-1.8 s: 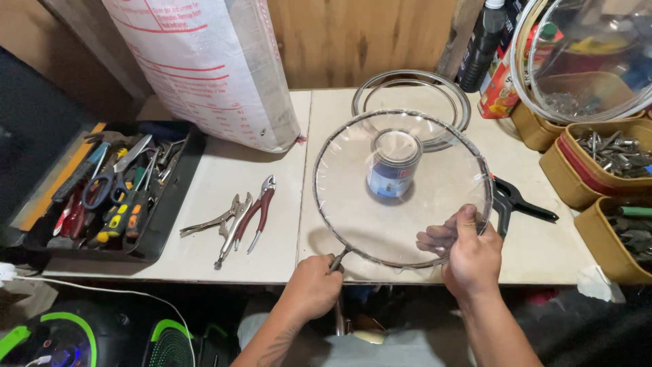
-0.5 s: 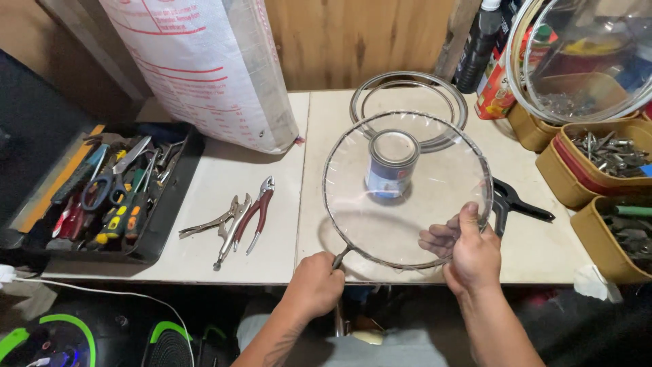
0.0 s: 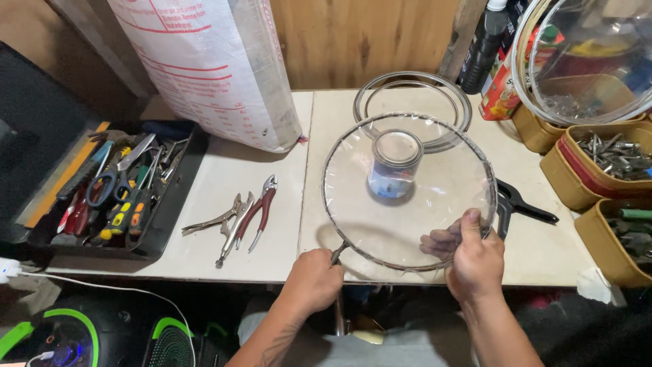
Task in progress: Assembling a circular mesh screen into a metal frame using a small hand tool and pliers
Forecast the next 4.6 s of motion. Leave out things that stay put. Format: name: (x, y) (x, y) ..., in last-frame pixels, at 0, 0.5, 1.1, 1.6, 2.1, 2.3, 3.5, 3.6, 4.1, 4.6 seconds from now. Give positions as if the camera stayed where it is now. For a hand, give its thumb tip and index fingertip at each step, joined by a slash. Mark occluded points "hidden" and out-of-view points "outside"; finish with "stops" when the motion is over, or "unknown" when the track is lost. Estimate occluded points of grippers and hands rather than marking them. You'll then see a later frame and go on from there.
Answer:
small dark metal hand tool: (337, 254) (338, 252) (339, 261) (342, 262) (340, 261) (339, 264) (342, 263) (341, 263) (349, 268) (346, 265)
left hand: (335, 269)/(329, 276) (332, 268)/(330, 272) (331, 276)/(328, 282) (337, 277)/(334, 286) (335, 274)/(331, 281) (331, 277)/(329, 285) (336, 277)/(335, 286) (338, 276)/(333, 283) (343, 283)/(342, 290) (340, 279)/(337, 287)
right hand: (473, 210)/(455, 228) (459, 221)/(447, 238) (469, 202)/(459, 234) (473, 208)/(453, 228) (464, 211)/(446, 229) (464, 202)/(448, 227) (463, 216)/(445, 234) (468, 212)/(447, 231) (470, 214)/(448, 232) (464, 215)/(444, 234)

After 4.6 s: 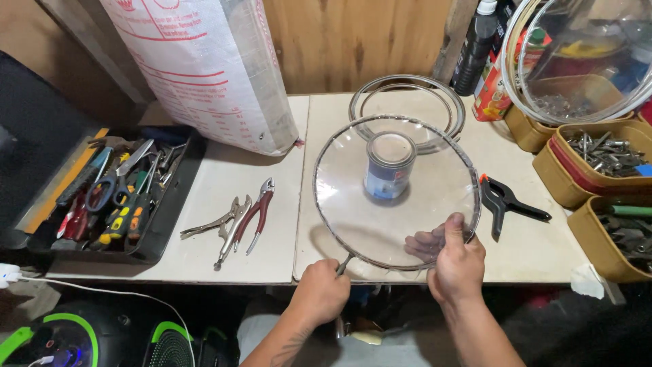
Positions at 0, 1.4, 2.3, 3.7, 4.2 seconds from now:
metal hoop with clear plastic film: (397, 193) (395, 201) (399, 199) (371, 194) (378, 197)
small dark metal hand tool: (343, 265) (327, 252) (326, 261) (282, 266) (290, 264)
left hand: (337, 280)/(334, 288) (324, 266)/(320, 270) (322, 276)/(321, 284) (282, 282)/(288, 283) (289, 281)/(291, 286)
right hand: (458, 214)/(438, 233) (455, 229)/(451, 237) (461, 200)/(446, 224) (421, 185)/(409, 213) (423, 188)/(416, 214)

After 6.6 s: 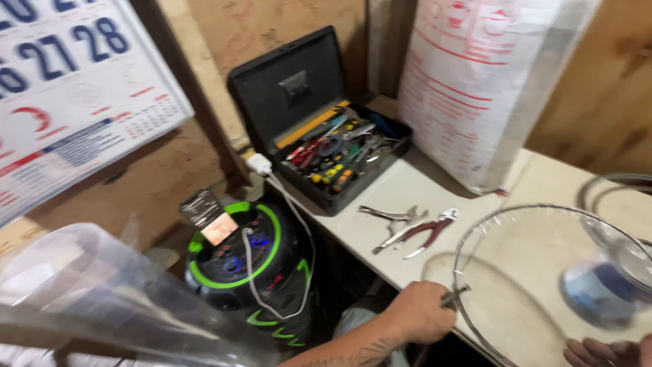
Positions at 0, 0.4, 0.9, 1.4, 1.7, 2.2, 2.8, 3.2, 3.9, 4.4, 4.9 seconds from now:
metal hoop with clear plastic film: (563, 293) (611, 311) (619, 309) (633, 313) (632, 310) (625, 306) (623, 309) (609, 308) (603, 308) (609, 312) (610, 313)
small dark metal hand tool: (452, 297) (464, 316) (478, 320) (480, 316) (483, 315) (484, 320) (478, 309) (478, 308) (472, 317) (475, 323) (479, 323)
left hand: (446, 314)/(443, 313) (451, 328)/(466, 332) (462, 332)/(462, 337) (465, 330)/(458, 330) (465, 326)/(459, 330) (465, 330)/(460, 334) (462, 324)/(453, 326) (464, 323)/(454, 327) (461, 327)/(451, 330) (462, 334)/(455, 342) (469, 336)/(456, 340)
right hand: outside/(629, 357) outside outside outside outside outside outside outside outside outside outside

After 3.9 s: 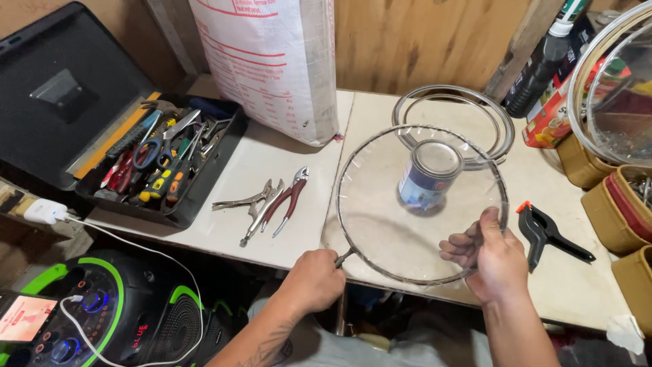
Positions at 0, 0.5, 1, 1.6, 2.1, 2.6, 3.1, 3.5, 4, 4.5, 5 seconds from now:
metal hoop with clear plastic film: (422, 204) (425, 205) (426, 206) (425, 207) (427, 202) (434, 197) (430, 196) (440, 198) (423, 217) (397, 234) (380, 244)
small dark metal hand tool: (342, 259) (344, 264) (347, 262) (352, 270) (352, 266) (359, 271) (358, 269) (349, 265) (316, 220) (294, 220) (277, 222)
left hand: (335, 273)/(331, 279) (336, 279)/(335, 288) (341, 278)/(335, 286) (346, 283)/(341, 294) (344, 281)/(338, 287) (353, 286)/(352, 296) (352, 284)/(348, 289) (347, 278)/(351, 284) (339, 229)/(336, 230) (318, 228)/(312, 234) (301, 234)/(292, 237)
right hand: (491, 208)/(471, 232) (495, 213)/(473, 237) (496, 214)/(474, 236) (495, 219)/(471, 241) (500, 217)/(474, 238) (504, 220)/(478, 240) (504, 218)/(474, 239) (512, 221)/(482, 241) (505, 223)/(480, 240) (489, 256)/(477, 229) (484, 266)/(462, 243)

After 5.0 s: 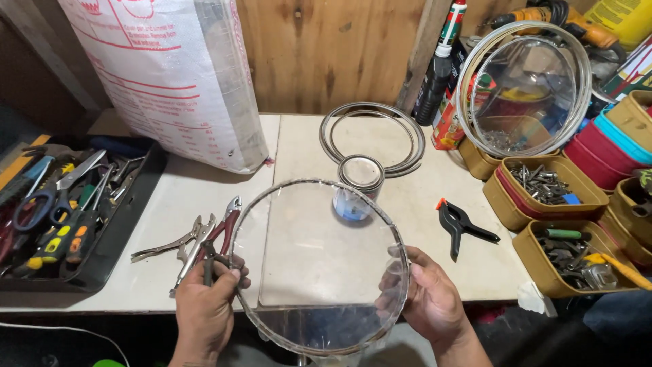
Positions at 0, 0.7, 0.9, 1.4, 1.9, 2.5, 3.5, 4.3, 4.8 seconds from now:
metal hoop with clear plastic film: (319, 266) (319, 271) (318, 273) (331, 247) (364, 230) (363, 231) (362, 231) (353, 239) (366, 225)
small dark metal hand tool: (209, 263) (209, 251) (208, 252) (237, 272) (302, 335) (308, 327) (302, 310) stops
left hand: (237, 270)/(227, 277) (239, 257)/(229, 265) (238, 259)/(228, 268) (261, 264)/(259, 273) (313, 338)/(313, 336) (306, 343)/(319, 337) (300, 325)/(313, 317) (299, 319)/(295, 328) (300, 323)/(296, 331)
right hand: (413, 268)/(392, 250) (413, 261)/(399, 253) (412, 260)/(396, 252) (387, 260)/(387, 244) (416, 251)/(420, 235) (414, 261)/(420, 245) (407, 268)/(411, 254) (397, 280)/(400, 268) (411, 248)/(414, 234)

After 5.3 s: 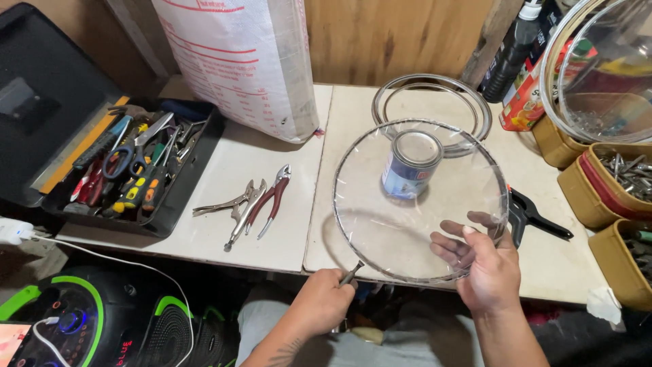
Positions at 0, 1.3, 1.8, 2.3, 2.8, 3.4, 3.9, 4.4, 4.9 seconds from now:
metal hoop with clear plastic film: (421, 201) (418, 206) (413, 208) (409, 210) (418, 205) stops
small dark metal hand tool: (349, 275) (336, 271) (339, 271) (345, 267) stops
left hand: (352, 285)/(348, 300) (338, 281)/(330, 295) (336, 283)/(335, 293) (342, 278)/(337, 286) (340, 285)/(335, 290) (338, 277)/(335, 288) (341, 279)/(336, 286) (341, 278)/(335, 286) (339, 280)/(333, 293)
right hand: (467, 231)/(472, 218) (463, 235)/(467, 223) (460, 238)/(464, 225) (452, 251)/(455, 238) (466, 234)/(466, 219) (462, 242)/(465, 228) (456, 250)/(457, 236) (467, 233)/(467, 218) (463, 228)/(462, 215)

